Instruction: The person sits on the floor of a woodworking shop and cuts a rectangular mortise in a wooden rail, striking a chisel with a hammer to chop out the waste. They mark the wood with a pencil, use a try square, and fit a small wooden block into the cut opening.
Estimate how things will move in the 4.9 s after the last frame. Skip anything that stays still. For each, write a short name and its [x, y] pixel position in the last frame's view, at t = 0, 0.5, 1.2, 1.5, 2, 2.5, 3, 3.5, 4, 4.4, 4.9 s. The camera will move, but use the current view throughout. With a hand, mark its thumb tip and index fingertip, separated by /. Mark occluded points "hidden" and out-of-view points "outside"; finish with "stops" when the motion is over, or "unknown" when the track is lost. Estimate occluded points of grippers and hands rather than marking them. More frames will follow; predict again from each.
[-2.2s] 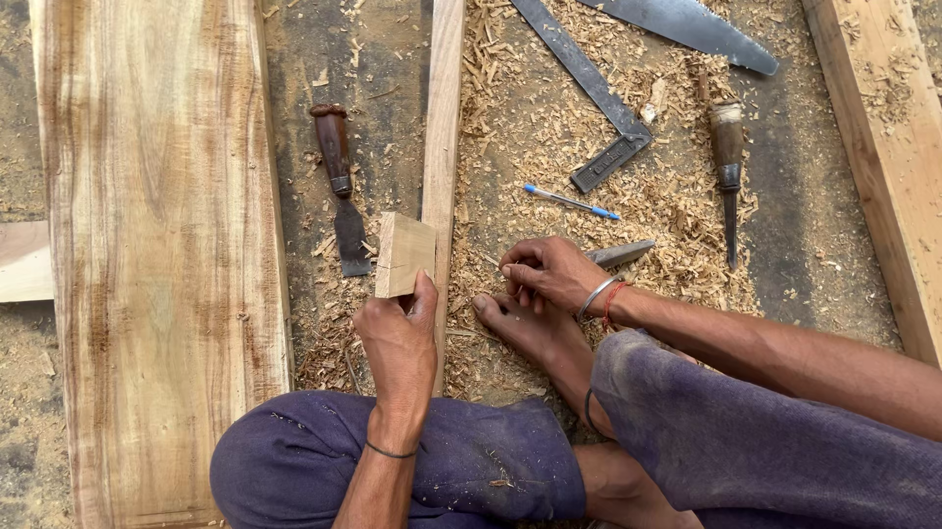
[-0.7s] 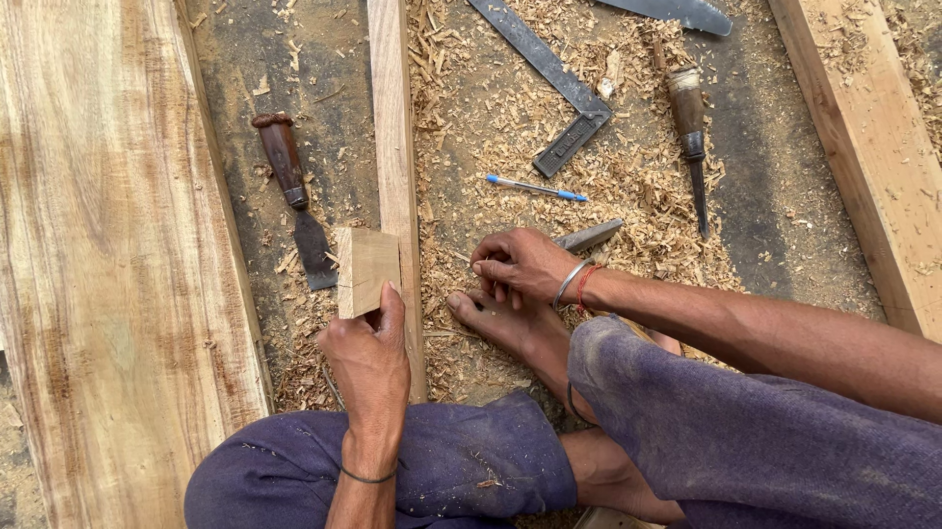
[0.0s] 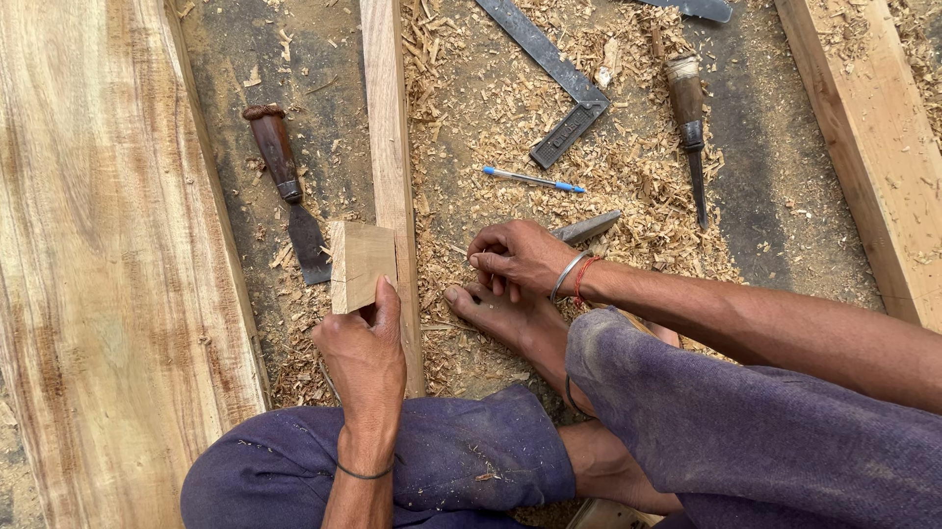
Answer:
small pale wooden block: [362, 266] [361, 267] [365, 264] [372, 260] [353, 247] [404, 243] [456, 102] [452, 43] stops
narrow mortise chisel with worn pale handle end: [689, 126] [689, 126] [689, 126] [689, 126] [689, 126] [689, 126] [689, 126] [707, 106] [675, 64] [374, 152] [222, 184]
left hand: [386, 285]/[397, 311] [385, 281]/[393, 301] [389, 284]/[395, 305] [392, 278]/[391, 289] [380, 264]/[390, 265] [413, 264]/[415, 262] [399, 259]/[397, 241] [367, 257]/[360, 238] [392, 251]/[393, 240] [378, 161]/[391, 119] [218, 149]/[252, 147]
right hand: [474, 258]/[474, 269] [474, 257]/[474, 268] [477, 257]/[477, 267] [478, 255]/[479, 265] [478, 252]/[480, 263] [461, 239]/[453, 244] [509, 109]/[492, 128] [483, 296]/[483, 286] [500, 208]/[511, 192] [458, 224]/[435, 184] [572, 173]/[570, 168]

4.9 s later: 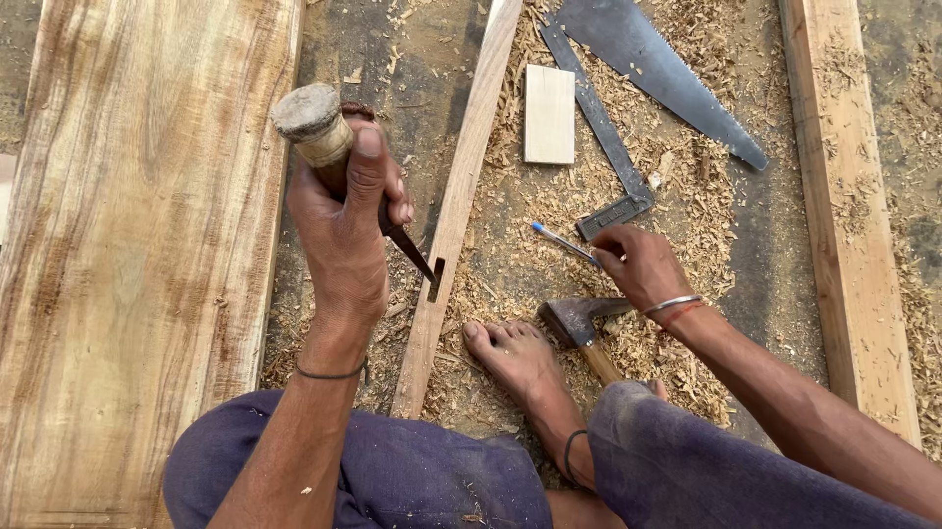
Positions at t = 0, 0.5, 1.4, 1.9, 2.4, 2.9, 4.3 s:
small pale wooden block: [549, 115] [549, 115] [554, 99] [386, 266] [376, 268] stops
narrow mortise chisel with worn pale handle end: [346, 169] [388, 159] [423, 177] stops
left hand: [368, 141]/[377, 146] [389, 183]/[368, 136] [401, 152]/[395, 137] [382, 277]/[372, 262] [363, 282]/[355, 276] [362, 285]/[353, 284] [383, 289]/[361, 276]
right hand: [599, 253]/[597, 248] [540, 173]/[548, 134] [530, 141]/[552, 118] [432, 310]/[421, 256] [453, 262]/[442, 248] [437, 255]/[433, 247] [489, 215]/[481, 212]

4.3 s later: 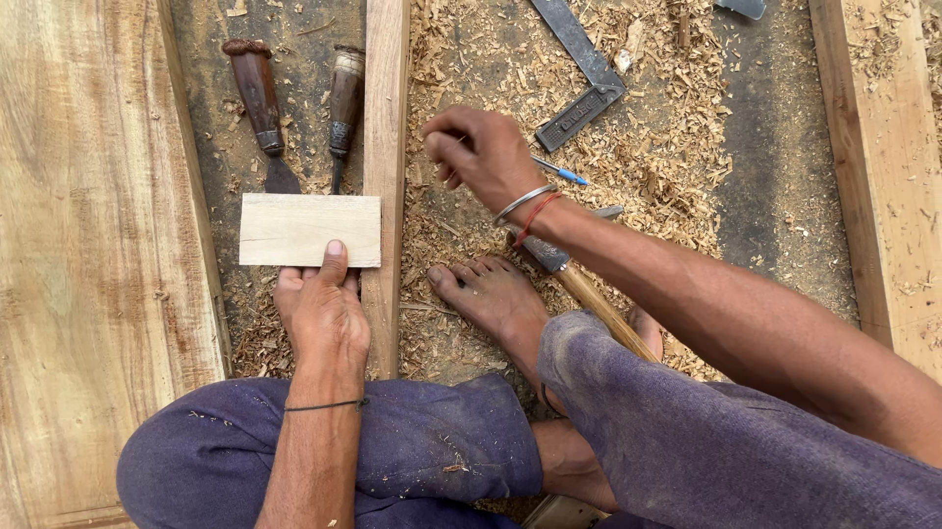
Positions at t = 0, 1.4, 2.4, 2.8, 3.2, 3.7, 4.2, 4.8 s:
small pale wooden block: [311, 231] [311, 229] [312, 228] [312, 228] [313, 227] [314, 227] [314, 226] [289, 217]
blue ballpoint pen: [556, 170] [432, 110] [397, 161] [395, 164] [419, 175] [421, 287] [419, 295] [451, 228]
left hand: [338, 246]/[315, 236] [340, 244]/[317, 237] [340, 245]/[318, 235] [342, 245]/[321, 237] [342, 243]/[319, 236] [344, 241]/[320, 233] [346, 240]/[323, 234] [323, 229]/[302, 225]
right hand: [434, 141]/[426, 139] [419, 128]/[408, 122] [385, 180]/[385, 168] [383, 178]/[384, 167] [407, 187]/[405, 183] [419, 295]/[398, 280] [417, 303]/[399, 282] [442, 224]/[444, 232]

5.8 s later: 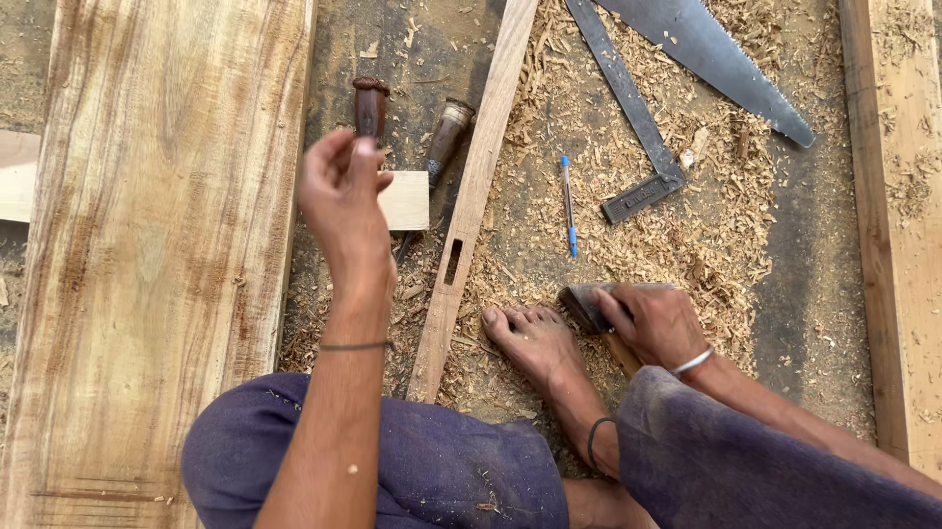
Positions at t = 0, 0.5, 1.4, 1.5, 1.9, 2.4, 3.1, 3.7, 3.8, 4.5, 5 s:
narrow mortise chisel with worn pale handle end: [445, 150] [454, 99] [428, 142] [422, 135] [479, 148] [503, 124] [490, 117] [543, 144] [538, 143] [510, 171] [501, 193]
adze-style hammer with wooden handle: [592, 307] [601, 307] [748, 337] [771, 321] [728, 323] [681, 340] [673, 336] [636, 357] [666, 339] [672, 51] [537, 213]
left hand: [374, 153]/[362, 139] [461, 125]/[446, 77] [490, 139]/[467, 126] [485, 133]/[464, 116] [532, 170]/[518, 117] [561, 147]/[540, 106] [546, 135]/[524, 82] [581, 159]/[556, 92] [580, 169]/[550, 91] [556, 197]/[529, 121] [549, 213]/[536, 159]
right hand: [552, 291]/[564, 299] [498, 322]/[516, 319] [654, 244]/[663, 275] [672, 252]/[679, 280] [653, 245]/[666, 277] [659, 241]/[674, 276] [657, 237]/[675, 273] [627, 269]/[644, 283] [625, 268]/[650, 292] [748, 172]/[721, 190] [625, 223]/[639, 216]

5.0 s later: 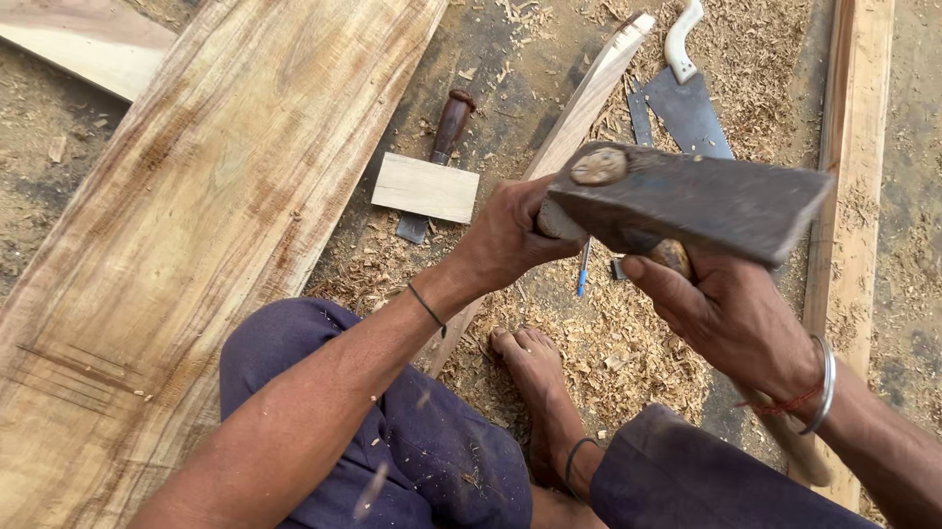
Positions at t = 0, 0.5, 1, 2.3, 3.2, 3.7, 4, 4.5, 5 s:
narrow mortise chisel with worn pale handle end: [556, 220] [554, 222] [561, 224] [549, 231] [539, 184] [548, 201] stops
adze-style hammer with wooden handle: [677, 206] [699, 232] [825, 203] [803, 243] [792, 356] [756, 392] [757, 386] [759, 396] [751, 408]
left hand: [590, 248]/[592, 203] [595, 248]/[586, 218] [588, 245]/[571, 228] [582, 251]/[573, 230] [593, 201]/[565, 199] [598, 222]/[573, 214] [599, 227]/[576, 221] [589, 216]/[563, 213] [596, 223]/[574, 217]
right hand: [647, 275]/[653, 277] [638, 297]/[621, 287] [683, 263]/[666, 256] [668, 280]/[678, 314] [665, 304]/[654, 325] [632, 319]/[630, 343] [635, 315]/[631, 339] [636, 320]/[632, 346] [630, 330]/[628, 352]

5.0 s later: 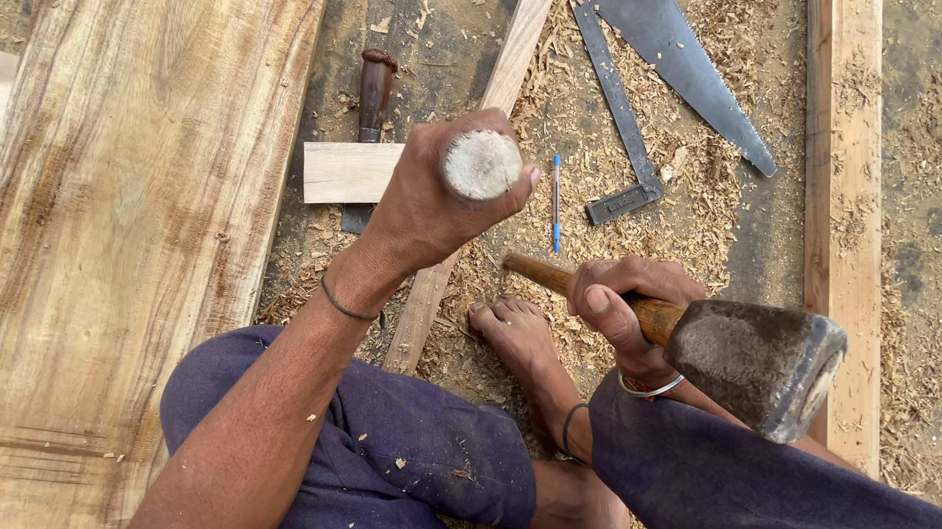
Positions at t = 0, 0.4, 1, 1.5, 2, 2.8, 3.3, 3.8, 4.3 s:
narrow mortise chisel with worn pale handle end: [480, 168] [490, 166] [489, 187] [517, 150] [510, 169] [508, 171] [507, 173] [505, 180] [529, 107]
adze-style hammer with wooden handle: [742, 359] [742, 348] [610, 132] [773, 228] [823, 173] [597, 166] [838, 105] [823, 201] [793, 212]
left hand: [540, 179]/[516, 176] [546, 183]/[522, 176] [552, 193]/[535, 168] [554, 176]/[539, 152] [552, 187]/[538, 159] [551, 189]/[546, 143] [549, 187]/[537, 161] [550, 186]/[529, 178] [572, 123]/[551, 110]
right hand: [598, 293]/[603, 314] [598, 292]/[602, 313] [619, 221]/[645, 247] [491, 299]/[489, 286] [485, 272]/[510, 255] [601, 238]/[624, 238] [634, 212]/[640, 225] [780, 213]/[730, 227] [629, 248]/[640, 263]

